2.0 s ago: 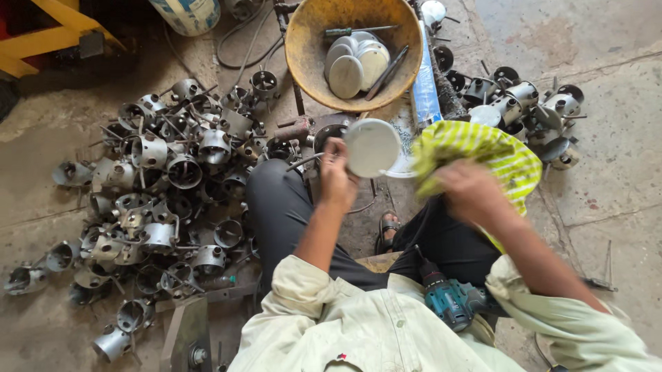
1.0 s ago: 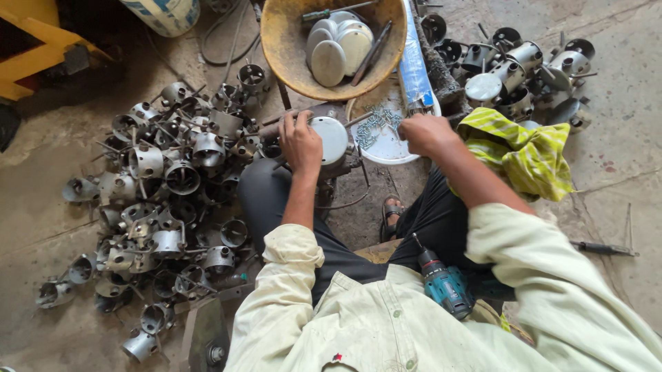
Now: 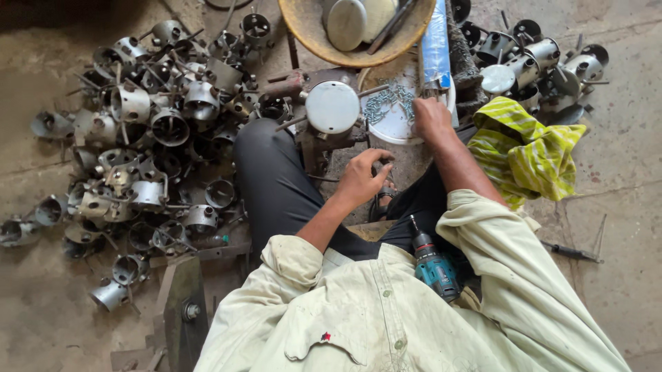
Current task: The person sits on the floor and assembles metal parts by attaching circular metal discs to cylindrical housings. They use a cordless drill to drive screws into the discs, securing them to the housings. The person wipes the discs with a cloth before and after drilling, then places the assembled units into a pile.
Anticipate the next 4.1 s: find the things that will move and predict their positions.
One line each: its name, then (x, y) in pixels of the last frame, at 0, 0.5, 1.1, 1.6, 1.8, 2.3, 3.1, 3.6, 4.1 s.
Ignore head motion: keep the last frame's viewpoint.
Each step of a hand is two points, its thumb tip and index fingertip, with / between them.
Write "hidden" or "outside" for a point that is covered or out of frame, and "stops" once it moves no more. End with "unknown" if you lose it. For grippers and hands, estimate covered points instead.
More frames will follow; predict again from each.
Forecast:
round metal disc: (333, 106) (333, 106) (333, 106) (333, 106) (333, 106) (333, 106) (333, 106) (336, 124) (336, 120)
teal cordless drill: (435, 271) (435, 271) (446, 298) (518, 232) (434, 193) (405, 188) (401, 203) (434, 181) (424, 184)
small silver screw: hidden hidden hidden hidden hidden (347, 152) (351, 153) (389, 130) (372, 132)
left hand: (390, 168)/(390, 156) (406, 190)/(408, 179) (371, 164)/(376, 157) (353, 149)/(356, 145) (338, 145)/(344, 145) (339, 144)/(345, 146) (345, 144)/(352, 146) (348, 158)/(326, 93) (344, 152)/(323, 86)
right hand: (418, 122)/(418, 113) (420, 184)/(415, 180) (476, 333)/(428, 272) (453, 255)/(454, 215) (404, 223)/(401, 201) (388, 218)/(381, 200) (377, 217)/(388, 186) (405, 203)/(398, 187) (399, 208)/(391, 193)

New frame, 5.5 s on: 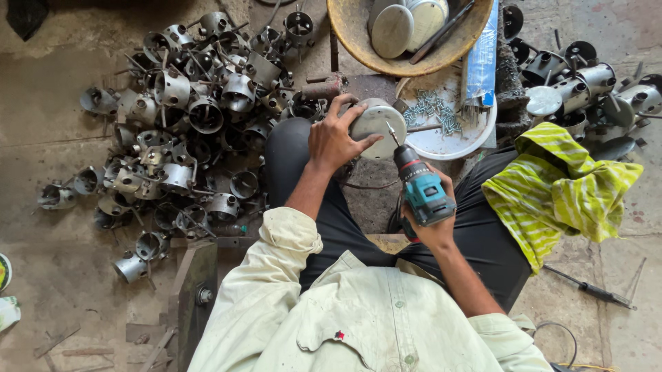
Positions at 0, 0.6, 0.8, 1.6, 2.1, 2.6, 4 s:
round metal disc: (379, 131) (376, 131) (377, 133) (376, 134) (377, 130) (372, 119) (374, 110)
cylindrical metal housing with rods: (374, 112) (369, 109) (369, 111) (365, 114) (368, 111) (370, 143) (373, 136)
teal cordless drill: (425, 192) (422, 173) (423, 171) (427, 154) (426, 136) (389, 50) (395, 22)
small silver screw: (389, 125) (381, 116) (381, 117) (380, 117) (377, 108) (367, 104) (372, 89)
left hand: (383, 139)/(364, 107) (379, 133)/(358, 117) (379, 133)/(358, 117) (377, 134)/(360, 117) (375, 123)/(358, 108) (370, 114)/(351, 102) (373, 103)/(352, 84)
right hand: (400, 207)/(428, 170) (399, 195)/(422, 149) (402, 194)/(422, 148) (414, 184)/(423, 138) (420, 166)/(421, 116) (417, 86)/(414, 65) (425, 65)/(419, 36)

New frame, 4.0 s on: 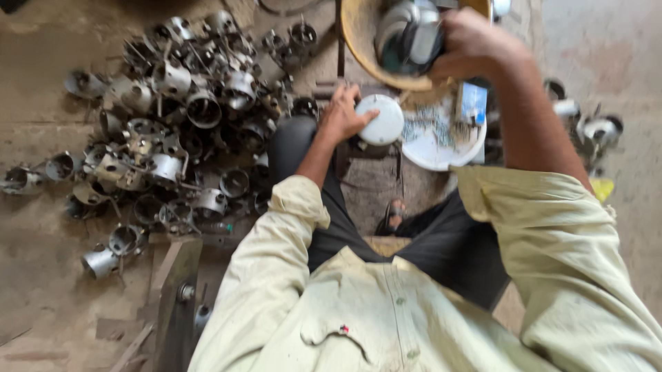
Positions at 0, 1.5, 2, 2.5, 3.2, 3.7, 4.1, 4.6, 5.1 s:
round metal disc: (379, 120) (403, 136) (403, 136) (403, 136) (403, 136) (403, 136) (390, 143) (395, 147) (397, 149)
cylindrical metal housing with rods: (375, 144) (396, 163) (396, 163) (396, 163) (396, 163) (396, 163) (388, 167) (390, 153) (392, 156)
teal cordless drill: (411, 39) (491, 143) (437, 176) (428, 183) (444, 186) (447, 191) (487, 201) (458, 216) (455, 222)
small silver screw: (376, 100) hidden hidden hidden hidden hidden (387, 124) (395, 125) (398, 129)
small silver screw: hidden hidden hidden hidden (397, 141) (397, 146) (428, 143) (411, 165) (410, 171)
left hand: (377, 113)/(358, 93) (409, 118)/(407, 115) (373, 118)/(380, 114) (372, 136)/(377, 120) (389, 138)/(394, 134) (396, 143)/(385, 114) (385, 158)/(368, 122) (389, 179)/(376, 125) (383, 181)/(379, 127)
right hand: (435, 82)/(431, 55) (466, 171)/(463, 150) (419, 205)/(411, 183) (411, 212)/(403, 189) (423, 215)/(414, 191) (425, 219)/(422, 195) (454, 221)/(464, 199) (438, 236)/(452, 193) (439, 242)/(451, 197)

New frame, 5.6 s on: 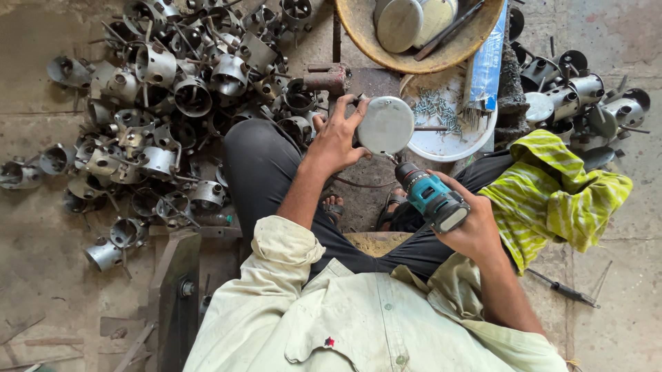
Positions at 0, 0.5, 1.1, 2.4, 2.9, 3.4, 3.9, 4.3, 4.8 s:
round metal disc: (386, 125) (383, 126) (383, 125) (368, 114) (368, 115) (367, 113) (368, 117) (373, 110) (370, 110)
teal cordless drill: (435, 199) (434, 197) (432, 186) (405, 106) (404, 108) (401, 111) (404, 111) (408, 107) (402, 107)
left hand: (367, 158)/(366, 98) (366, 158)/(368, 98) (367, 159)/(368, 99) (370, 149)/(361, 89) stops
right hand: (433, 221)/(430, 173) (435, 218)/(428, 170) (439, 209)/(426, 162) (436, 127)/(423, 101) (431, 127)/(420, 100) (434, 130)/(425, 104) (431, 125)/(413, 97) (437, 124)/(424, 100) (436, 127)/(417, 99)

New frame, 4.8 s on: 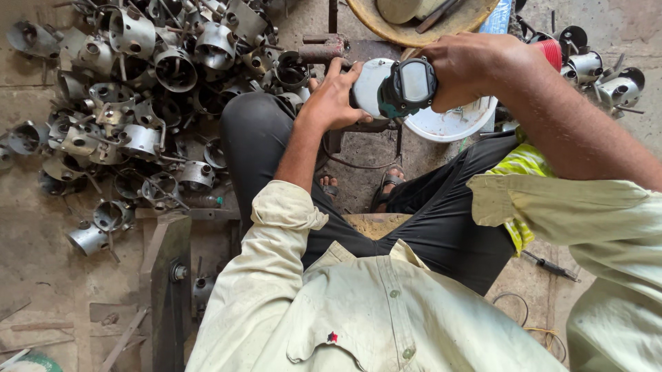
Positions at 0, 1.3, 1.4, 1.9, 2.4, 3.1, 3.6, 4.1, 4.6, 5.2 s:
round metal disc: (375, 88) (386, 95) (385, 99) (382, 94) (376, 91) (383, 87) (386, 78) (374, 84) (344, 84) (391, 121)
cylindrical metal housing with rods: (373, 110) (380, 123) (379, 126) (376, 122) (371, 118) (377, 116) (378, 100) (370, 110) (382, 94) (433, 119)
teal cordless drill: (409, 86) (456, 61) (448, 69) (443, 64) (428, 61) (459, 109) (498, 234) (434, 276) (440, 277) (440, 277)
left hand: (368, 126)/(357, 62) (380, 107)/(367, 62) (380, 104)/(370, 63) (375, 90)/(362, 65) (376, 90)/(361, 62) (377, 79)/(358, 62) (354, 77)/(356, 60) (376, 76)/(351, 58) (335, 75)/(356, 63) (377, 107)/(379, 67)
right hand: (445, 107)/(425, 77) (464, 105)/(459, 63) (457, 107)/(453, 68) (419, 99)/(415, 76) (416, 96)/(409, 87) (428, 137)/(434, 108) (478, 257)/(497, 214) (458, 304)/(443, 247) (468, 249)/(478, 193) (449, 140)/(451, 67)

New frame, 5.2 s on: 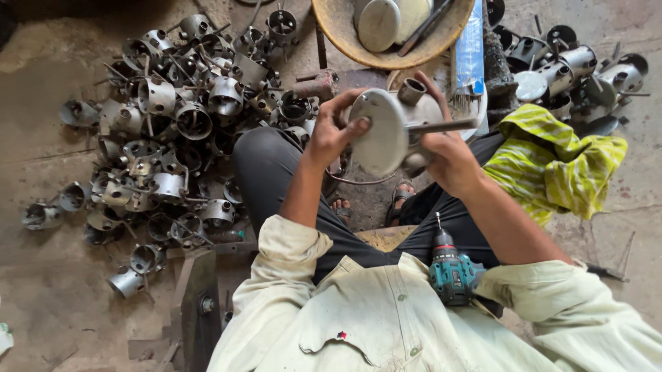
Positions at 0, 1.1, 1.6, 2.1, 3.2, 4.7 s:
round metal disc: (378, 132) (383, 126) (357, 101) (361, 102) (368, 95) (366, 98)
cylindrical metal housing with rods: (414, 126) (369, 114) (359, 125) (364, 125) (371, 117) (369, 120)
teal cordless drill: (452, 274) (452, 274) (447, 273) (456, 235) (403, 67) (354, 36)
left hand: (365, 123)/(363, 91) (368, 133)/(361, 100) (345, 96)/(341, 73) (380, 128)/(340, 69) (385, 121)/(342, 72) (387, 123)/(344, 73)
right hand: (424, 138)/(421, 81) (396, 131)/(392, 124) (476, 316)/(438, 236) (472, 263)/(470, 211) (399, 101)/(404, 58) (409, 53)/(392, 23)

